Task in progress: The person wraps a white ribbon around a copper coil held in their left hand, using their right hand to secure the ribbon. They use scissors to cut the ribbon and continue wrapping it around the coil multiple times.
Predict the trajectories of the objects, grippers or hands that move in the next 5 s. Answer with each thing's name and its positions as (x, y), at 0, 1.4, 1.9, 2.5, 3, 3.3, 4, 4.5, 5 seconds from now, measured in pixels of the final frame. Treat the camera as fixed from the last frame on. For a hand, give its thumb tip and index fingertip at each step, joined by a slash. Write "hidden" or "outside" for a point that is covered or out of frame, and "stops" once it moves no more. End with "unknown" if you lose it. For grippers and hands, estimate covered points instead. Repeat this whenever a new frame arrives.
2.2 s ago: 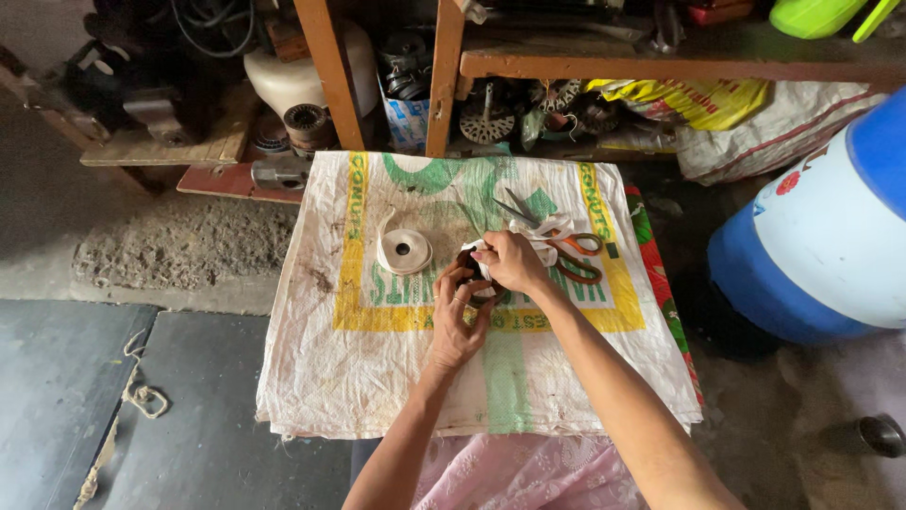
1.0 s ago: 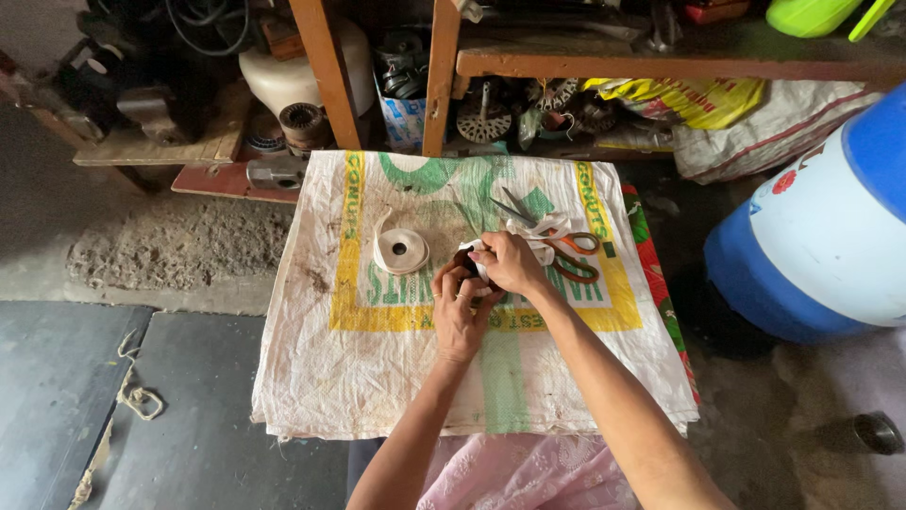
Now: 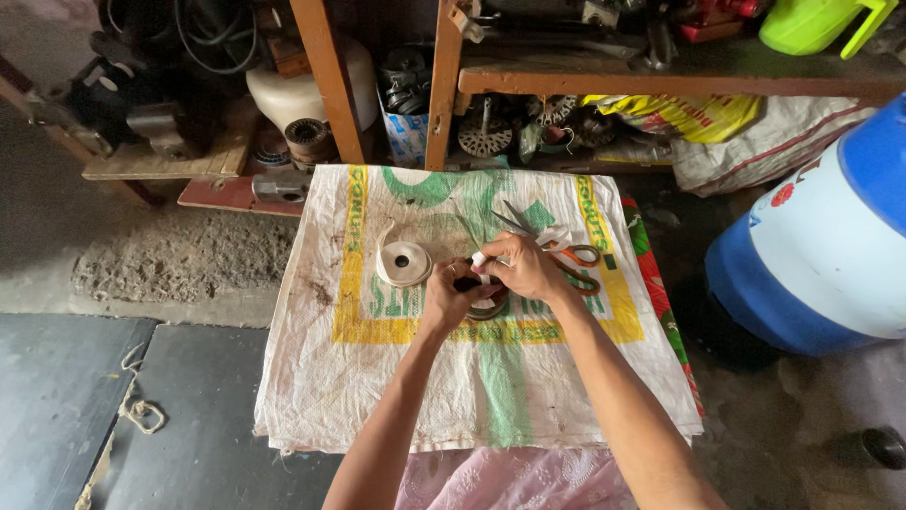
white ribbon strip: (481, 264) (514, 251) (509, 249) (524, 251) (531, 252) stops
left hand: (492, 289)/(479, 278) (480, 264)/(472, 264) (483, 254)/(477, 255) (491, 309)/(482, 285) (486, 308)/(484, 292) stops
right hand: (478, 273)/(477, 266) (476, 300)/(474, 281) (478, 295)/(486, 284) (480, 281)/(484, 275) (475, 274)/(483, 270) stops

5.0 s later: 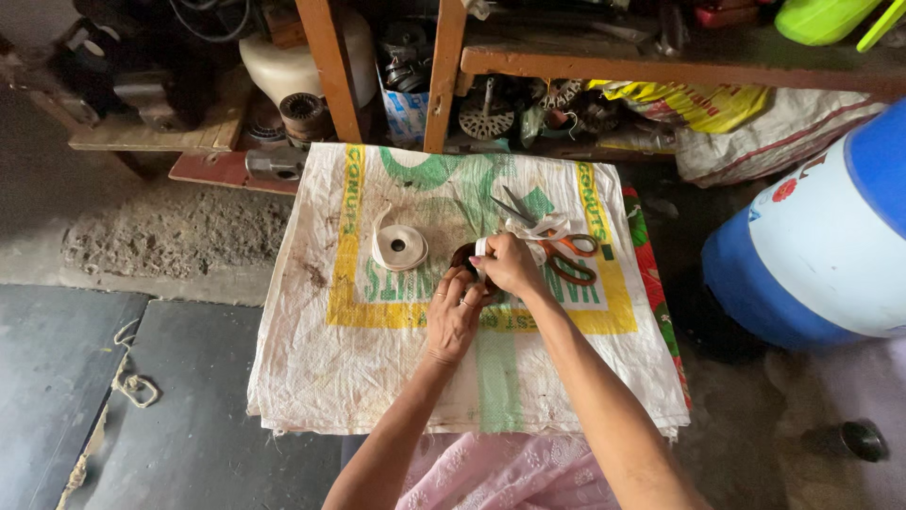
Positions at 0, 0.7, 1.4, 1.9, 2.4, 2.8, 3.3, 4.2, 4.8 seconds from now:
copper coil stator: (474, 272) (477, 273) (482, 283) (485, 290) stops
white ribbon strip: (531, 238) (531, 233) (534, 240) (535, 242) (533, 239) (532, 239) (534, 239) (532, 236) (491, 264)
left hand: (483, 297)/(482, 284) (513, 288)/(438, 246) (509, 324)/(451, 242) (477, 311)/(481, 287) (485, 303)/(478, 296) (479, 306)/(475, 296) (484, 297)/(472, 269) (487, 293)/(479, 287) (489, 291)/(481, 289)
right hand: (472, 260)/(480, 258) (470, 263)/(479, 256) (477, 271)/(483, 271) (475, 270)/(485, 269) (480, 264)/(489, 264) (477, 264)/(492, 268) (481, 274)/(482, 273) (475, 269)/(484, 274) (489, 249)/(488, 254)

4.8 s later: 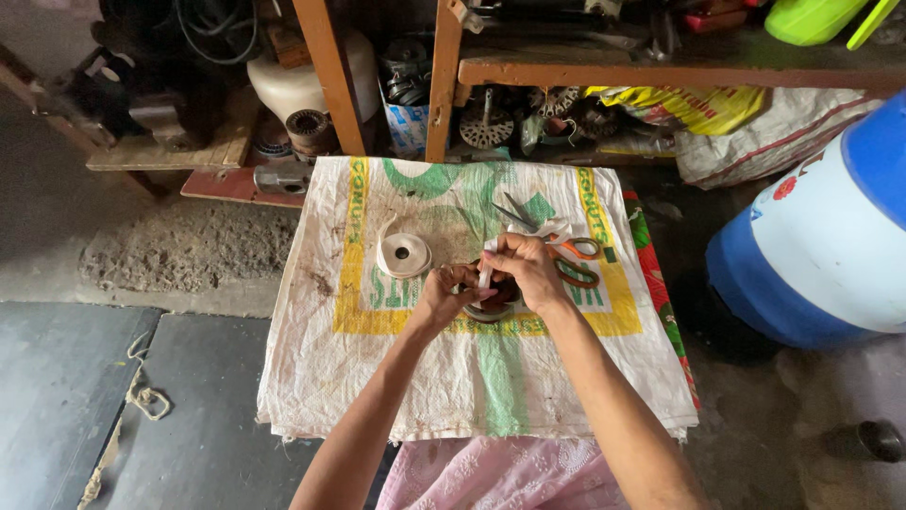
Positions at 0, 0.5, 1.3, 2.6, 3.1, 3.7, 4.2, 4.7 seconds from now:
white ribbon strip: (488, 268) (555, 276) (612, 258) (487, 337) (487, 337) (478, 337) (539, 361) (553, 351)
left hand: (488, 294)/(481, 293) (482, 290)/(478, 290) (481, 302)/(481, 293) (484, 304)/(478, 313) (479, 306)/(476, 308) (476, 308)/(474, 309) (473, 309)/(474, 313) (474, 310)/(473, 317)
right hand: (486, 252)/(486, 258) (645, 257)/(622, 260) (492, 294)/(498, 306) (481, 338)/(491, 346) (484, 343)/(488, 344) (477, 356)/(489, 357) (551, 304)/(558, 309) (525, 245)/(512, 233)

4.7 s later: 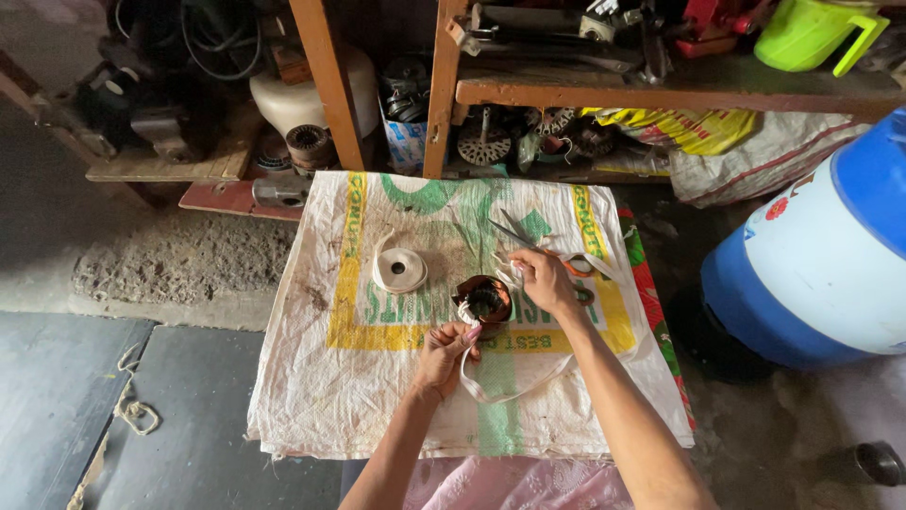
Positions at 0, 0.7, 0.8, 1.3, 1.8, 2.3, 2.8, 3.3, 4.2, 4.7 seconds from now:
white ribbon strip: (552, 374) (550, 380) (547, 379) (568, 327) (567, 325) (567, 323) (569, 321) (519, 370) (538, 356) (529, 334)
right hand: (524, 266)/(512, 254) (523, 250)/(527, 254) (549, 261)/(553, 265) (492, 353)/(496, 356) (492, 350)/(497, 347) (490, 338)/(501, 337) (491, 334)/(499, 335) (497, 301)/(501, 291) (485, 286)/(490, 275) (533, 214)/(535, 211)

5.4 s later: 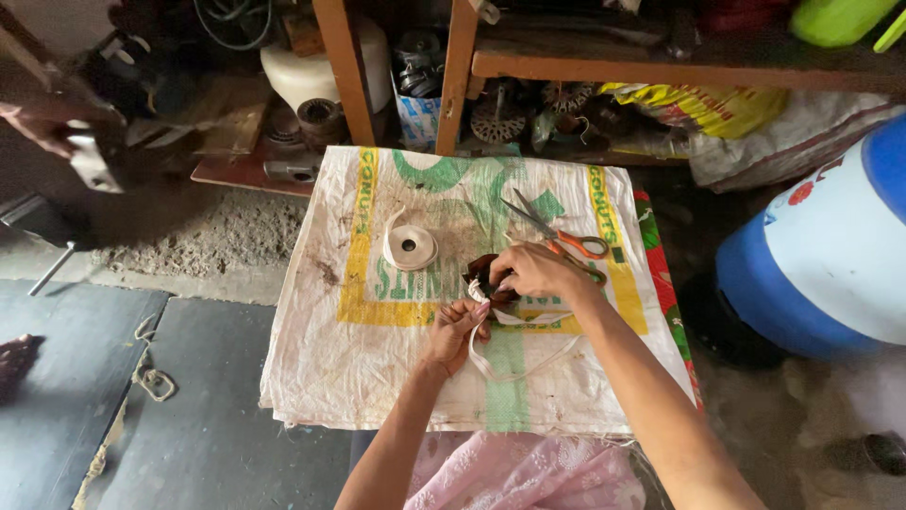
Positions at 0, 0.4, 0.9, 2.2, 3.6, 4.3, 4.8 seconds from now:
white ribbon strip: (542, 320) (538, 327) (552, 316) (513, 329) (578, 246) stops
right hand: (506, 283)/(491, 282) (513, 212)/(512, 218) (505, 286)/(492, 277) (506, 280)/(496, 276) (504, 283)/(492, 280) (503, 241)/(498, 240) (501, 222)/(501, 223)

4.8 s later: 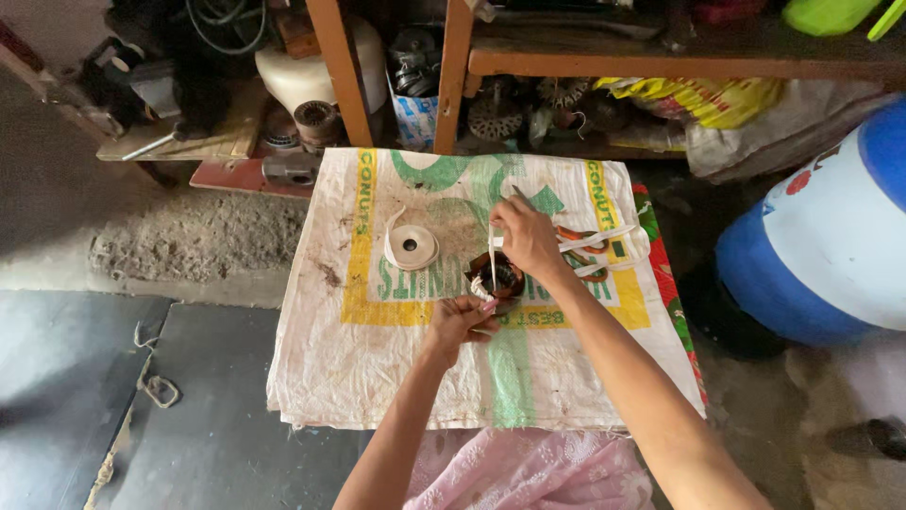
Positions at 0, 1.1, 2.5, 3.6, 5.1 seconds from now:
white ribbon strip: (583, 242) (580, 246) (583, 248) (495, 248) (571, 249)
left hand: (488, 304)/(489, 313) (491, 308)/(491, 312) (488, 285)/(480, 253) (498, 264)/(497, 256) (488, 225)/(486, 217)
right hand: (499, 220)/(498, 221) (490, 274)/(493, 273) (487, 269)/(487, 264) (499, 188)/(487, 185) (479, 282)/(502, 280)

